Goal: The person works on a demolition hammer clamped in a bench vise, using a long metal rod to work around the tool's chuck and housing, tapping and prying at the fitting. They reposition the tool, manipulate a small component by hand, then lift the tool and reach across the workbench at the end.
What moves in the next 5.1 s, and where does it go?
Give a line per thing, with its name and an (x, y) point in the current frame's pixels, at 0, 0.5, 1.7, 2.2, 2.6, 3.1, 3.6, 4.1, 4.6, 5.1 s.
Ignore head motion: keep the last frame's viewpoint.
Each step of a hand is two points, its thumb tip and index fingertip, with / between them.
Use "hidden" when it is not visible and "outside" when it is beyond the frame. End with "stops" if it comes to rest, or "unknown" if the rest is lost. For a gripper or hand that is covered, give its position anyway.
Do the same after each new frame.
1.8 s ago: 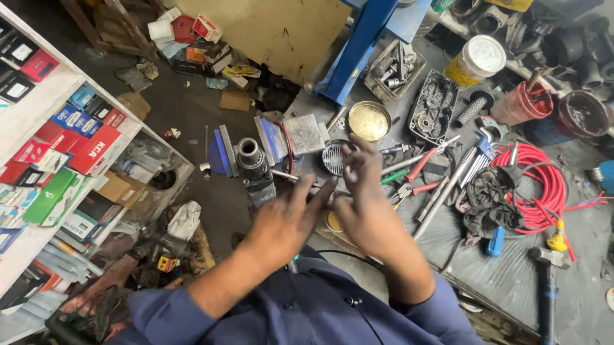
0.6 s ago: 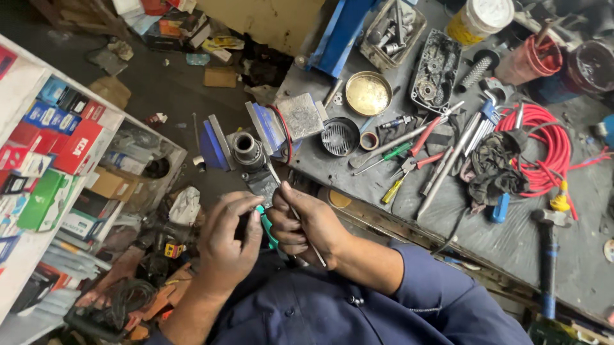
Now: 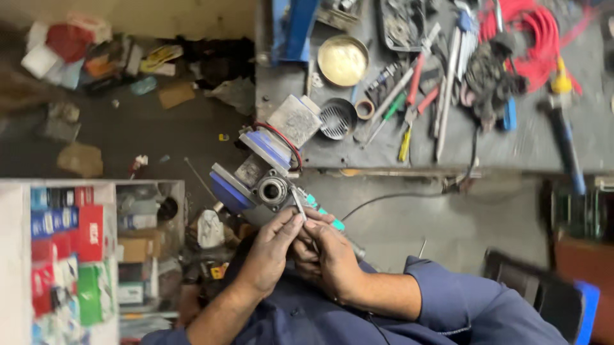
long steel L-shaped hex key: (301, 211) (312, 206) (341, 172) (340, 156) (331, 154) (332, 154) (344, 168) (333, 164) hidden hidden
left hand: (297, 214)/(320, 218) (303, 209)/(318, 207) (334, 185)/(338, 173) (364, 189)/(366, 180) (384, 206)/(382, 196) (371, 217)/(370, 204) (371, 216)/(368, 205) (382, 161)/(377, 134) (368, 154)/(369, 156) (374, 175)/(371, 177)
right hand: (309, 220)/(313, 246) (312, 214)/(300, 230) (353, 168)/(356, 186) (352, 152)/(351, 152) (351, 144)/(345, 143) (353, 146)/(344, 145) (367, 168)/(360, 163) (383, 148)/(387, 143) (378, 160)/(386, 159) (386, 191)/(393, 191)

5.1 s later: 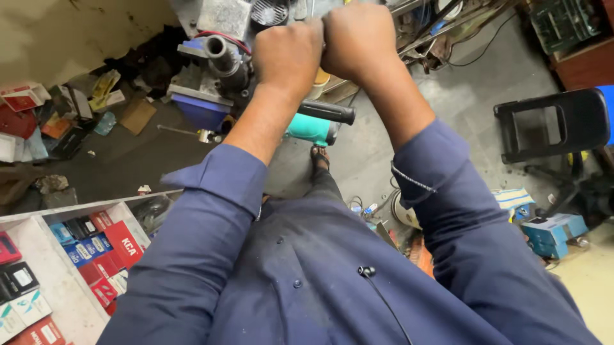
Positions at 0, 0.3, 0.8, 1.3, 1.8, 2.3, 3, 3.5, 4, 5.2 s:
long steel L-shaped hex key: hidden hidden hidden (272, 77) (276, 79) (234, 121) (225, 113) (260, 183) (223, 163) (224, 106)
left hand: (308, 32)/(307, 39) (317, 46)/(315, 51) (321, 80)/(318, 81) (296, 104)/(310, 77) (189, 91)/(186, 77) (184, 101)/(185, 87) (186, 85)/(196, 81) (126, 124)/(149, 123) (157, 140)/(162, 142) (188, 84)/(200, 73)
right hand: (327, 42)/(335, 38) (335, 63)/(343, 58) (333, 96)/(344, 98) (316, 105)/(335, 94) (282, 84)/(291, 84) (236, 128)/(236, 115) (220, 120)/(230, 119) (248, 173)/(248, 177) (192, 150)/(216, 155) (236, 123)/(238, 107)

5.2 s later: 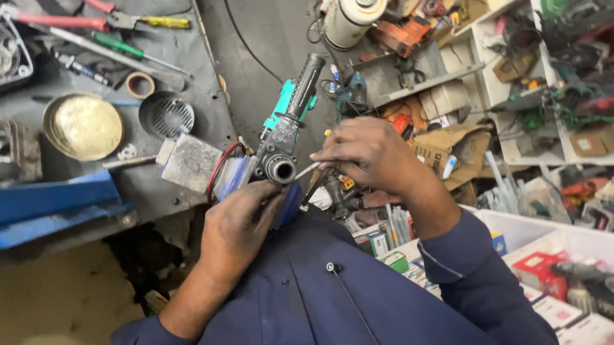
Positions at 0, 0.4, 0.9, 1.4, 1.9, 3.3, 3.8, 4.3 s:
long steel L-shaped hex key: (309, 170) (299, 168) (306, 175) (305, 181) (305, 188) (249, 234) (265, 214) (302, 182)
left hand: (280, 199)/(273, 187) (283, 191)/(274, 185) (285, 189)/(277, 183) (280, 192)/(274, 184) (277, 190)/(270, 181) (247, 252)/(240, 237) (268, 226)/(260, 216) (283, 227)/(309, 197)
right hand: (326, 162)/(315, 157) (317, 160)/(303, 153) (322, 180)/(316, 167) (332, 186)/(316, 174) (320, 200)/(321, 192) (296, 213)/(304, 197) (314, 184)/(313, 172) (306, 195)/(302, 173)

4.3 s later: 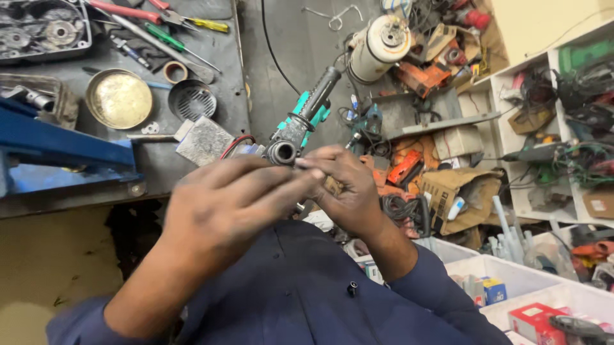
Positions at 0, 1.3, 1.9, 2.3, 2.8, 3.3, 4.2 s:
long steel L-shaped hex key: (301, 165) (282, 183) (286, 178) (285, 186) (284, 197) (292, 183) hidden
left hand: (276, 199)/(304, 169) (282, 197)/(308, 179) (288, 148)/(301, 179) (271, 205)/(295, 163) (299, 209)/(291, 179) (300, 207)/(295, 177) (296, 175)/(290, 190)
right hand: (304, 184)/(303, 162) (283, 175)/(282, 163) (284, 191)/(284, 170) (282, 185)/(279, 165) (279, 197)/(285, 182) (280, 189)/(279, 173) (284, 170)/(282, 169)

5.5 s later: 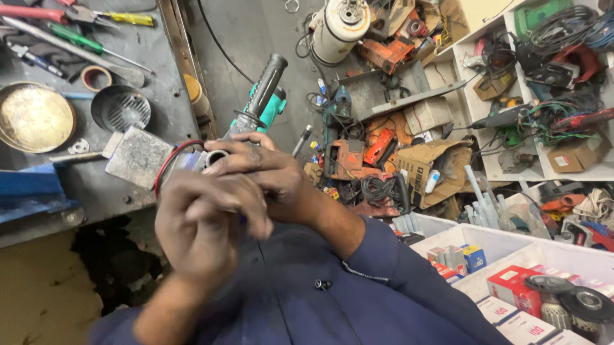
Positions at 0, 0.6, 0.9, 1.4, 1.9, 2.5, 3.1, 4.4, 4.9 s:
left hand: (233, 192)/(261, 197) (245, 233)/(256, 215) (298, 269)/(260, 260) (232, 192)/(262, 200) (243, 248)/(254, 231) (218, 268)/(250, 237) (252, 216)/(249, 193) (248, 205)/(222, 183) (298, 240)/(269, 224)

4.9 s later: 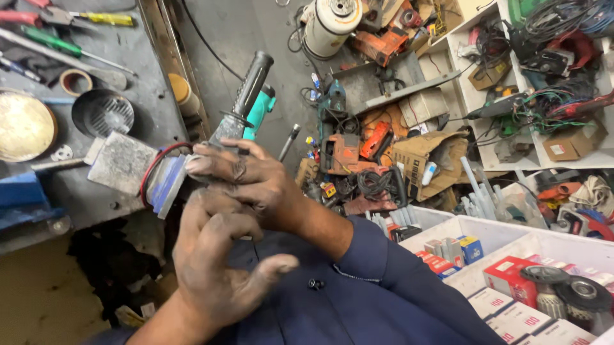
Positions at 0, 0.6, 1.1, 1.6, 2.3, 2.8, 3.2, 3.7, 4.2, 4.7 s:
long steel L-shaped hex key: hidden hidden (220, 245) (221, 212) hidden hidden (251, 220) hidden hidden hidden
left hand: (283, 246)/(253, 231) (249, 271)/(226, 257) (235, 265)/(218, 214) (197, 211)/(239, 232) (234, 214)/(215, 201) (243, 232)/(236, 205) (224, 240)/(251, 215) (230, 247)/(261, 216) (279, 220)/(239, 233) (248, 261)/(215, 246)
right hand: (213, 208)/(205, 197) (212, 206)/(208, 193) (213, 191)/(206, 183) (212, 220)/(207, 186) (218, 203)/(206, 179) (216, 205)/(208, 176) (216, 212)/(211, 188) (220, 198)/(235, 179) (226, 202)/(242, 201) (227, 207)/(244, 190)

